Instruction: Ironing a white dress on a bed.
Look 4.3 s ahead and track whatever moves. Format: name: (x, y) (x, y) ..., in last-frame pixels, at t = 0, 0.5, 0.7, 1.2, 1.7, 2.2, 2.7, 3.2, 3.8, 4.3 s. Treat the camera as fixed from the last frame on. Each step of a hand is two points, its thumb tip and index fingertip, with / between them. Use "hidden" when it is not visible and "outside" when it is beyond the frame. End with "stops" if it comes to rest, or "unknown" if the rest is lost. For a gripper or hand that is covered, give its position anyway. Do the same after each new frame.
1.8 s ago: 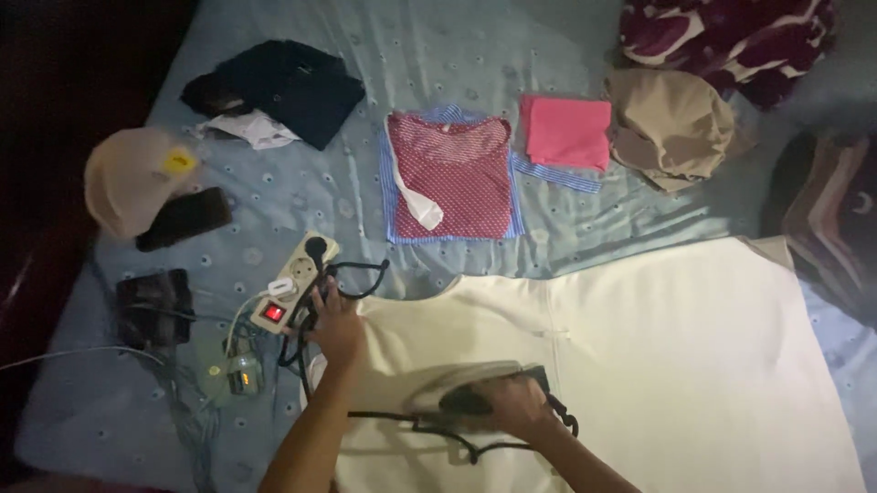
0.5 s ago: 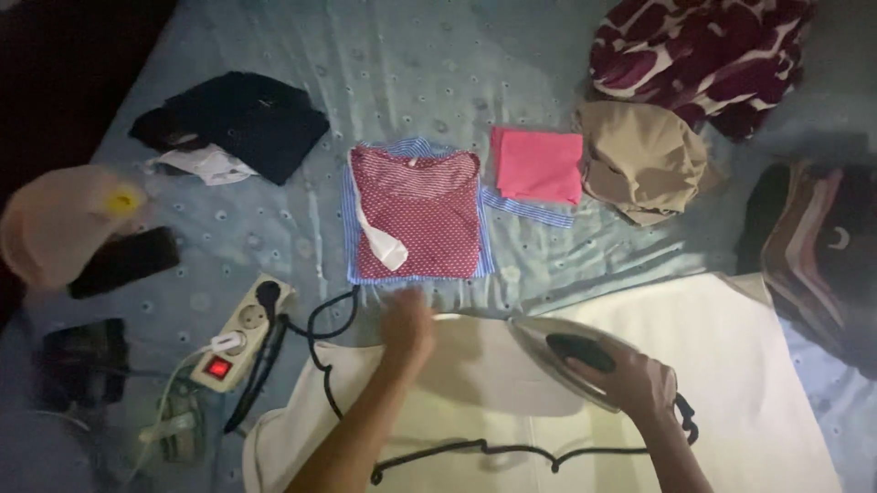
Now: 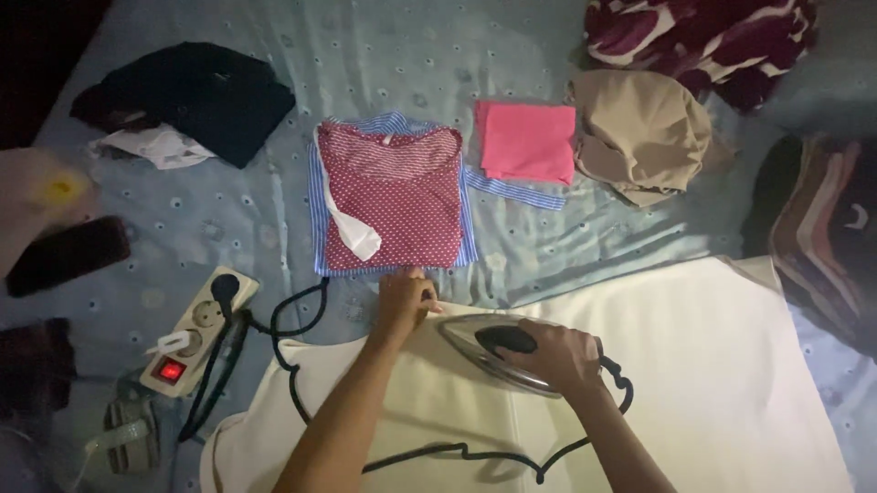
clothes iron with black handle: (510, 351) (501, 349) (522, 336) (506, 491) outside outside outside outside outside outside
black iron power cord: (425, 451) (425, 451) (425, 451) (363, 453) (344, 473) outside outside outside outside outside
left hand: (444, 310)/(429, 301) (426, 308)/(419, 301) (398, 311)/(402, 298) (331, 477)/(324, 447) outside/(315, 466) outside outside outside outside outside
right hand: (499, 355)/(517, 327) (490, 352)/(512, 335) (506, 330)/(536, 322) outside/(506, 486) outside outside outside outside outside outside

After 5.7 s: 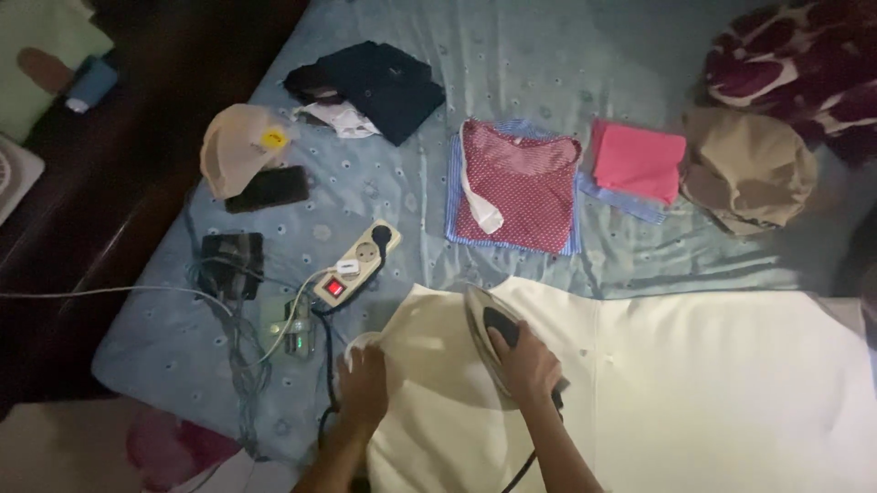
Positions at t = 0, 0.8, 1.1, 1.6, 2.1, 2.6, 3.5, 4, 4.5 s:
clothes iron with black handle: (503, 340) (548, 344) (520, 372) (504, 393) (496, 474) (499, 394) (476, 385) (519, 350) (569, 381)
left hand: (380, 377)/(375, 348) (428, 337)/(420, 299) (422, 400)/(415, 336) (377, 433)/(394, 341) (371, 438)/(392, 341) (369, 428)/(389, 336) (373, 428)/(381, 339) (413, 365)/(395, 340) (435, 320)/(425, 288)
right hand: (489, 334)/(516, 333) (542, 333)/(566, 347) (506, 372)/(530, 354) (492, 401)/(510, 380) outside/(497, 473) (485, 402)/(508, 377) (463, 393)/(482, 370) (508, 347)/(535, 343) (562, 384)/(585, 380)

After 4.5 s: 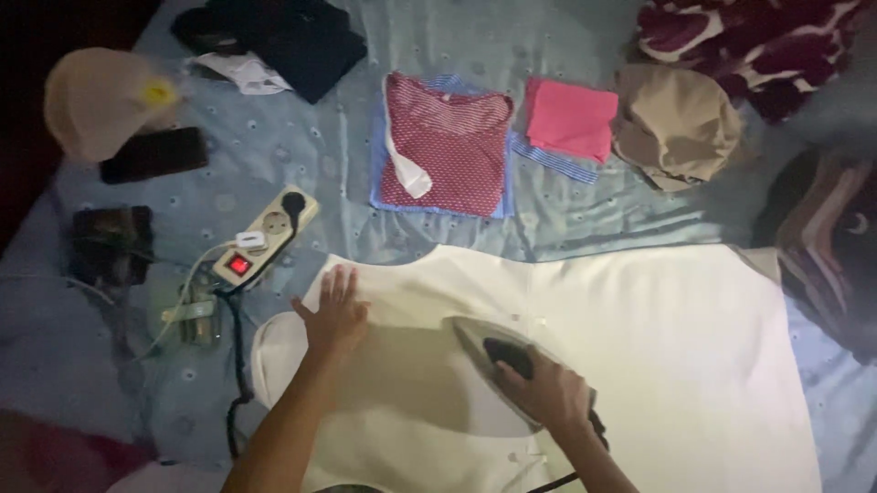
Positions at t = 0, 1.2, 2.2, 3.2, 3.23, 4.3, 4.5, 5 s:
clothes iron with black handle: (510, 362) (684, 322) (845, 387) (768, 301) (769, 302) (775, 462) outside outside
left hand: (365, 306)/(351, 271) (551, 293)/(537, 263) (528, 301)/(497, 267) (616, 316)/(598, 272) (617, 318)/(596, 273) (550, 450)/(486, 389) (538, 481)/(486, 409) (528, 474)/(454, 416)
right hand: (502, 367)/(526, 358) (682, 308)/(695, 314) (836, 368)/(854, 388) (769, 279)/(788, 286) (773, 280)/(792, 288) (777, 468)/(796, 471) outside outside

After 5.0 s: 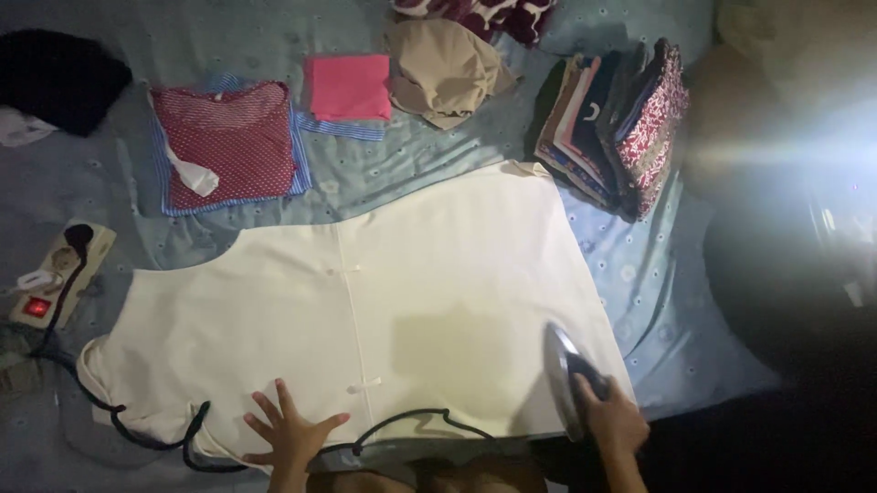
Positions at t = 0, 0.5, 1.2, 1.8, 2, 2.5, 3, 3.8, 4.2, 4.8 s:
clothes iron with black handle: (577, 381) (583, 340) (615, 344) (551, 300) (589, 297) (501, 305) (339, 342) (241, 357) (221, 376) (286, 407)
left hand: (347, 411)/(275, 384) (378, 364)/(337, 326) (378, 368)/(359, 327) (376, 353)/(361, 324) (373, 357)/(360, 326) (353, 376)/(329, 336) (263, 418)/(203, 399) (202, 440)/(161, 415) (149, 419)/(139, 360) (133, 435)/(135, 358)
right hand: (577, 379)/(603, 383) (571, 342)/(599, 339) (617, 317)/(642, 334) (546, 285)/(568, 289) (589, 272)/(610, 285) (498, 310)/(517, 299) (324, 350)/(337, 321) (219, 370)/(248, 340) (206, 394)/(226, 368) (280, 412)/(285, 397)

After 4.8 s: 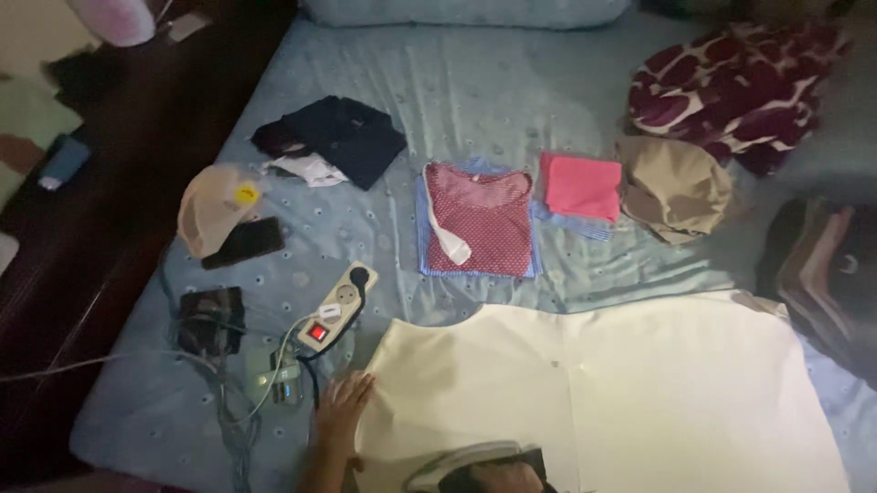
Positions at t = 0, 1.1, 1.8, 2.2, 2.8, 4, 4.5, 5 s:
clothes iron with black handle: (482, 470) (545, 407) (626, 356) (641, 328) (649, 308) (503, 352) (503, 351) (492, 255)
black iron power cord: (314, 383) (314, 383) (314, 383) (486, 419) (406, 371) (366, 430) (354, 384) (295, 344)
left hand: (361, 459)/(371, 383) (392, 437)/(391, 414) (487, 423)/(500, 451) (478, 427)/(464, 448) (420, 420)/(385, 435) (402, 477)/(362, 481) (395, 438)/(334, 422) (281, 397)/(271, 377)
right hand: (479, 474)/(479, 457) (558, 385)/(571, 409) (693, 352)/(666, 381) (713, 311)/(672, 320) (718, 289)/(672, 306) (532, 348)/(534, 348) (521, 351)/(525, 342) (507, 248)/(518, 252)

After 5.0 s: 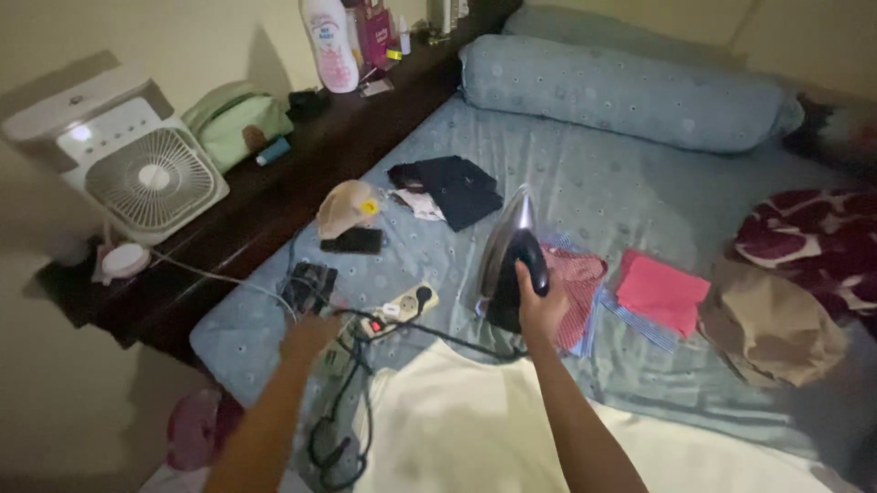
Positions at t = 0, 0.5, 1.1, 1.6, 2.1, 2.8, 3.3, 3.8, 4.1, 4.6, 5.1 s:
clothes iron with black handle: (513, 268) (473, 276) (464, 267) (469, 246) (458, 229) stops
black iron power cord: (359, 322) (385, 373) (389, 340) (346, 316) (365, 285) (340, 292) stops
white power strip with red switch: (397, 311) (386, 316) (374, 261) (377, 265) (384, 260) stops
left hand: (336, 341)/(335, 325) (362, 325)/(378, 355) (363, 288)/(373, 282) (339, 280)/(331, 275) (368, 237)/(343, 208) (413, 256)/(406, 227) (489, 311)/(489, 282) (558, 471)/(547, 440) outside/(517, 460) (488, 478)/(428, 469) (483, 490)/outside
right hand: (522, 264)/(536, 276) (474, 272)/(488, 277) (467, 266)/(478, 274) (463, 247)/(478, 251) (450, 224)/(466, 228) (455, 240)/(470, 238) (545, 291)/(551, 290) (694, 480)/(707, 468) outside outside outside

